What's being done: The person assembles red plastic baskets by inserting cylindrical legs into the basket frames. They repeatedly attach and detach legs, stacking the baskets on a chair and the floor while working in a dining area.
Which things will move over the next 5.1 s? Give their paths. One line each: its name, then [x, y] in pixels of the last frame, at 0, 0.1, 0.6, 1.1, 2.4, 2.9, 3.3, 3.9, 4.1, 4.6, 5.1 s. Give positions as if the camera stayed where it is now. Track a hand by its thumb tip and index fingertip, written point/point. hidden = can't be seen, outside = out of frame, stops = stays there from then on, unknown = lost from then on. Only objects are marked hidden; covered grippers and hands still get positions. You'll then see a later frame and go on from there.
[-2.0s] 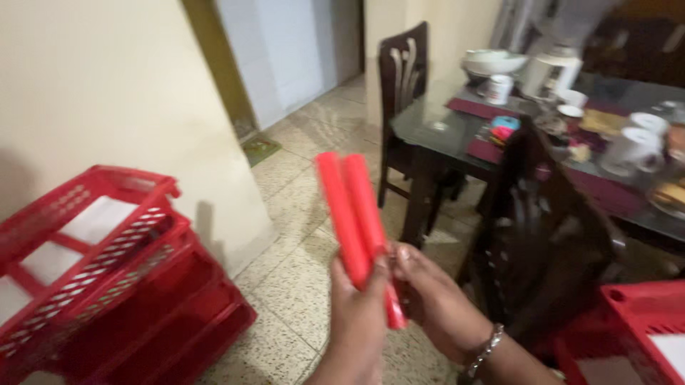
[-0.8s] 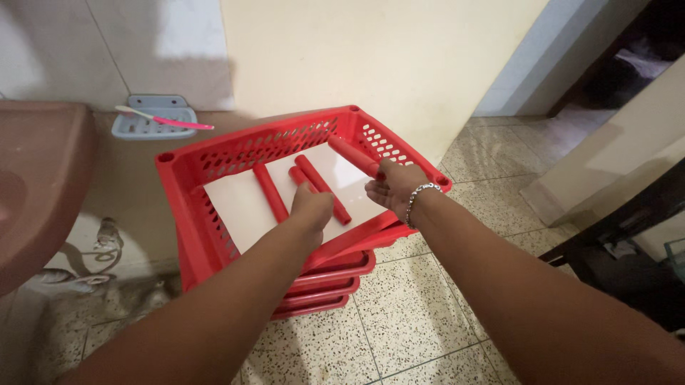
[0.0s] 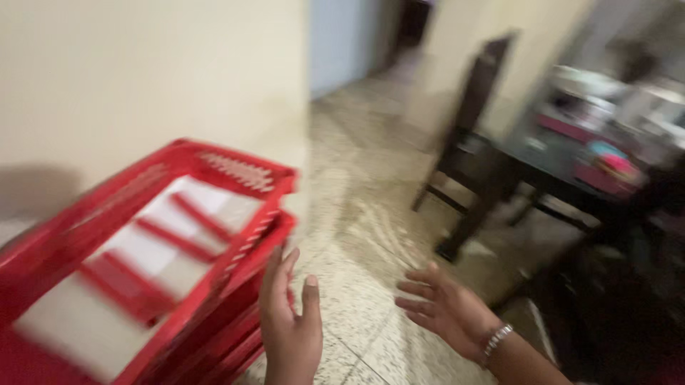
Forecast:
left hand: [310, 279]/[295, 255] [372, 286]/[359, 257] [616, 364]/[615, 338] outside outside outside outside outside outside [667, 350]/[662, 333] outside
right hand: [432, 258]/[407, 279] [516, 307]/[484, 321] outside outside outside outside outside outside outside outside outside

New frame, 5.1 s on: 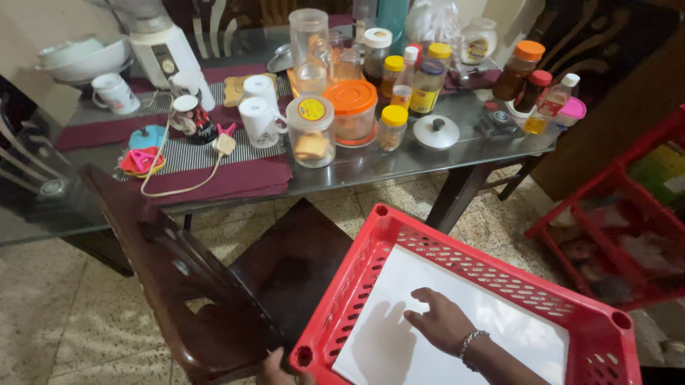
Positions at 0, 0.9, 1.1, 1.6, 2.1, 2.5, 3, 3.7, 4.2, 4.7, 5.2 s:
red plastic basket with white liner: [460, 319] [489, 345] [501, 352] [506, 359] [505, 360] [505, 355] [509, 353] [503, 356] [517, 361] [506, 365] outside
left hand: [310, 350]/[289, 325] [381, 260]/[385, 244] [394, 271]/[399, 251] [402, 259]/[397, 260] [406, 254]/[402, 260] [412, 245]/[424, 252] [416, 243]/[426, 245] [413, 250]/[422, 260] [408, 256]/[417, 259] [385, 242]/[394, 249] [520, 299]/[516, 268]
right hand: [407, 314]/[415, 296] [412, 239]/[424, 224] [404, 239]/[419, 223] [395, 236]/[423, 234] [397, 238]/[424, 233] [399, 233]/[425, 232] [399, 239]/[429, 226] [404, 238]/[425, 231] [402, 242]/[412, 238] [483, 262]/[499, 239] [635, 376]/[665, 372]

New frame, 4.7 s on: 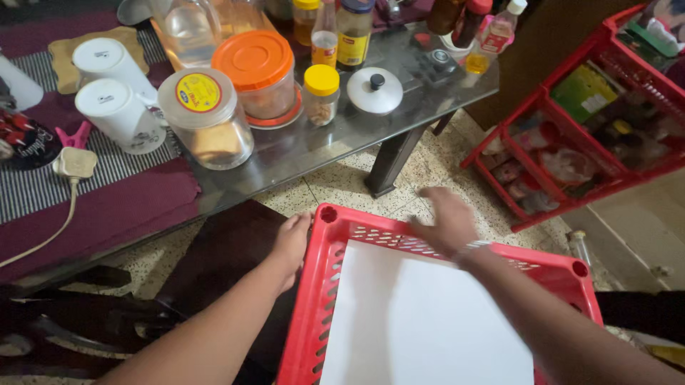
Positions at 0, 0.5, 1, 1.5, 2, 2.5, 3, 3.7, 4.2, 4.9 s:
red plastic basket with white liner: [433, 321] [411, 346] [409, 351] [432, 356] [414, 339] [426, 343] [432, 332] [390, 330] [434, 335] outside
left hand: [306, 215]/[318, 220] [443, 257]/[438, 226] [529, 310]/[519, 267] [579, 320]/[548, 272] [592, 296]/[535, 273] [617, 300]/[558, 282] [567, 263]/[517, 249] outside outside outside
right hand: [407, 221]/[420, 195] [528, 289]/[547, 279] [517, 288]/[535, 275] [569, 266]/[539, 278] [526, 252]/[501, 270] [523, 247]/[498, 264] [528, 350]/[500, 364] outside outside outside

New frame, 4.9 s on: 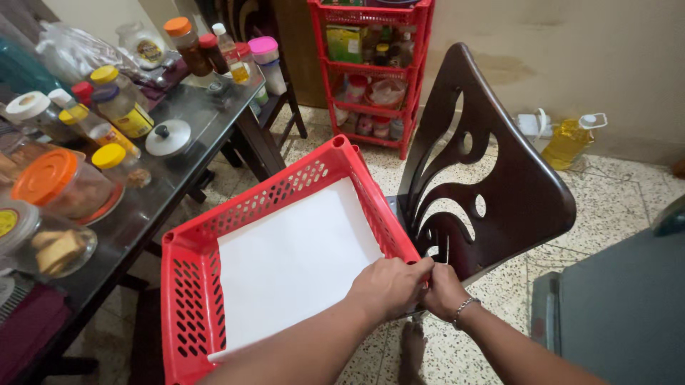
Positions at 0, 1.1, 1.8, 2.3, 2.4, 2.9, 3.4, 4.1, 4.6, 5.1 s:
red plastic basket with white liner: [294, 267] [280, 255] [298, 215] [297, 240] [311, 237] [317, 212] [309, 215] [302, 209] [292, 205] [295, 203]
left hand: [420, 290]/[422, 273] [397, 318]/[392, 309] [373, 254]/[388, 248] [372, 265]/[379, 258] [367, 266]/[374, 257] [365, 271]/[361, 259] [362, 270]/[354, 256] [370, 258]/[363, 252] [422, 355]/[417, 371] [426, 354]/[421, 369]
right hand: [413, 289]/[417, 282] [409, 282]/[409, 226] [409, 267]/[399, 271] [416, 264]/[404, 280] [424, 274]/[414, 282] [417, 246]/[405, 255] [411, 237]/[398, 253] [417, 226]/[405, 238] [414, 244]/[408, 244] [413, 238]/[409, 240]

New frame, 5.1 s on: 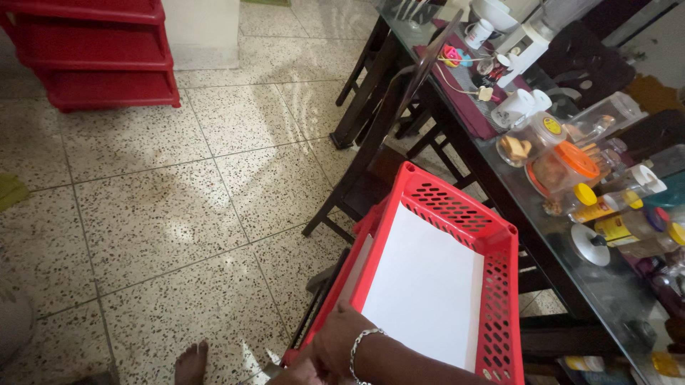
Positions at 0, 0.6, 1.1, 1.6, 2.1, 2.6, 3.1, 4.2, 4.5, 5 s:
red plastic basket with white liner: [428, 287] [434, 273] [440, 279] [439, 281] [447, 289] [450, 297] [462, 294] [472, 288] [476, 279] [475, 252]
red cylindrical leg: hidden hidden hidden hidden hidden hidden hidden [373, 292] [384, 276] [395, 232]
left hand: [213, 334]/[206, 322] [348, 293]/[354, 301] [352, 295]/[357, 299] [348, 307]/[354, 312] [351, 308]/[355, 318] [333, 312]/[339, 317] [373, 306]/[381, 307] [408, 292]/[411, 284] [417, 288]/[422, 261] [395, 256]/[432, 255]
right hand: [336, 369]/[336, 362] [362, 343]/[352, 308] [357, 341]/[361, 328] [354, 361]/[355, 339] [350, 366]/[351, 338] [347, 382]/[347, 363] [397, 349]/[399, 323] [428, 320]/[429, 306] [431, 307]/[436, 298] [426, 290]/[431, 280]

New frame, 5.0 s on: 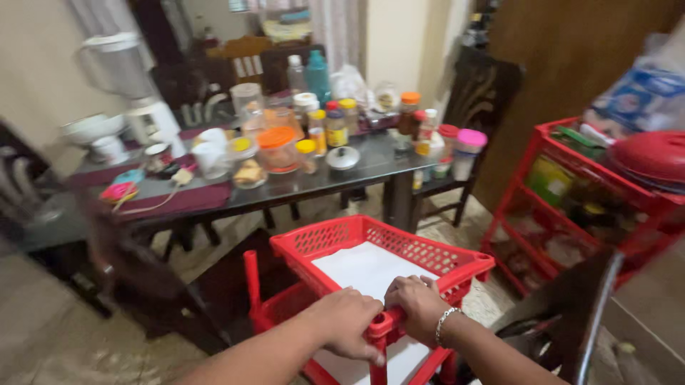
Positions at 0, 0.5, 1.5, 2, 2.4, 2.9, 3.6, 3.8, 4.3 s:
red plastic basket with white liner: [375, 269] [348, 290] [381, 299] [355, 276] [297, 237] [335, 227] [389, 229] [376, 230] [176, 217]
red plastic basket with legs: [342, 348] [342, 348] [323, 355] [303, 333] [296, 357] [293, 335] [235, 338] stops
red cylindrical leg: [378, 361] [378, 361] outside outside outside [340, 381] outside outside outside
left hand: [377, 363]/[375, 316] [307, 310]/[318, 309] [247, 284]/[254, 278] [244, 259]/[247, 267] [232, 294]/[226, 298] [209, 308]/[208, 309] [210, 301]/[169, 284] [240, 312]/[199, 256] [158, 308]/[165, 306]
right hand: [402, 326]/[392, 316] [400, 337]/[401, 303] outside outside [398, 370]/[403, 362] [414, 360]/[413, 364] [446, 375]/[444, 373] [452, 370]/[448, 375] [318, 323]/[320, 329]

